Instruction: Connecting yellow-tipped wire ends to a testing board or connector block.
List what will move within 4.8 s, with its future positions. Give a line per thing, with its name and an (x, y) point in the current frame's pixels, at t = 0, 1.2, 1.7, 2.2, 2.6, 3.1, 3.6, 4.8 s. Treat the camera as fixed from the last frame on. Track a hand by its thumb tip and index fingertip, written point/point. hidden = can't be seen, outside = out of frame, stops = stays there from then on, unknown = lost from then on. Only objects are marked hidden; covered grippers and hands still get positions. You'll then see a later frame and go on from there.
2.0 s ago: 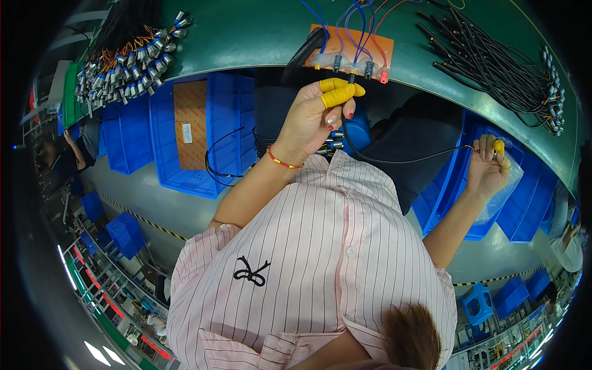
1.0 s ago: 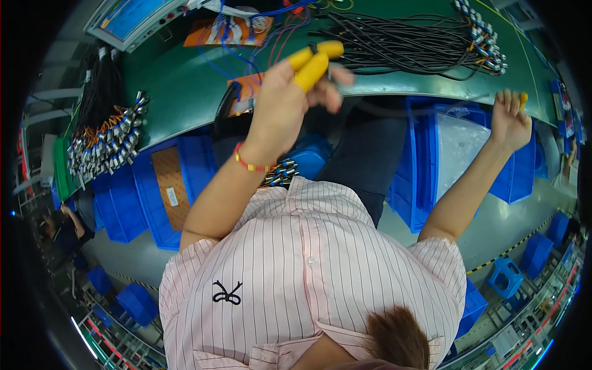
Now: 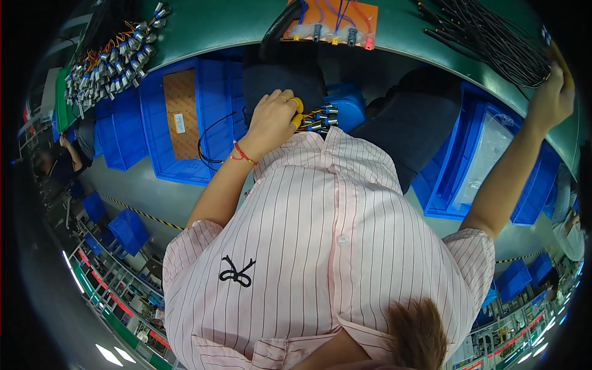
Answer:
black cable with metal connector: hidden (411, 93) (386, 150) (386, 134) (381, 126) (375, 141) (383, 142) (500, 68)
left hand: (292, 118)/(296, 110) (305, 64)/(327, 54) (322, 64)/(343, 61) (337, 65)/(350, 63) (340, 63)/(339, 60) (326, 53)/(343, 53) (332, 44)/(355, 56) (325, 94)/(332, 86)

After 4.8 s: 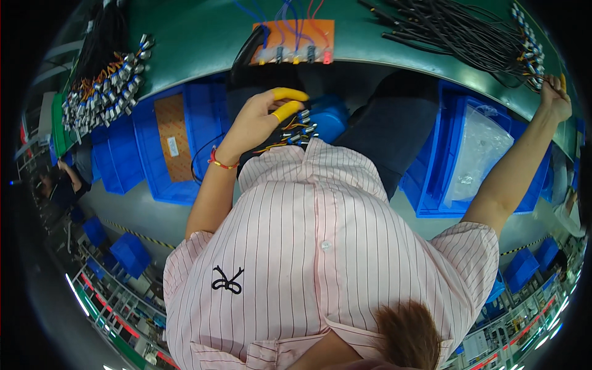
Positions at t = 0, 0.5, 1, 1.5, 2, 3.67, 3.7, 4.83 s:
black cable with metal connector: hidden hidden (238, 144) (388, 105) (387, 123) (372, 148) (372, 148) (387, 143)
left hand: (298, 109)/(305, 100) (288, 126)/(288, 118) (313, 125)/(315, 115) (292, 99)/(300, 87) (293, 83)/(316, 72) (292, 73)/(309, 75) (292, 73)/(310, 75) (303, 77)/(319, 90)

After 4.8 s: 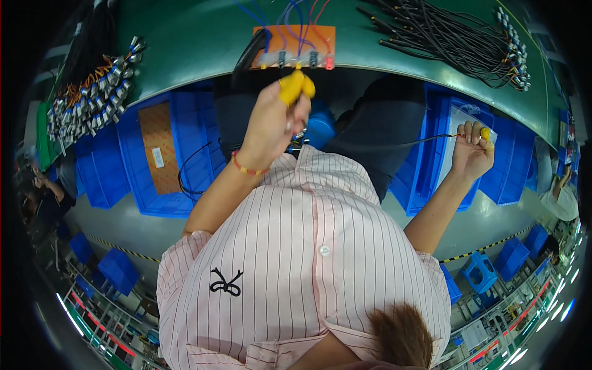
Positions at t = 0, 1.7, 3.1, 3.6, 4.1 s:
black cable with metal connector: hidden hidden (364, 137) (356, 157) (358, 169)
left hand: (300, 84)/(316, 96) (281, 137)/(280, 130) (281, 90)/(301, 78) (288, 91)/(307, 90) (290, 89)/(312, 87)
right hand: (485, 144)/(483, 138) (513, 34)/(510, 21) (475, 142)/(472, 136) (465, 128)/(458, 112) (463, 124)/(453, 115)

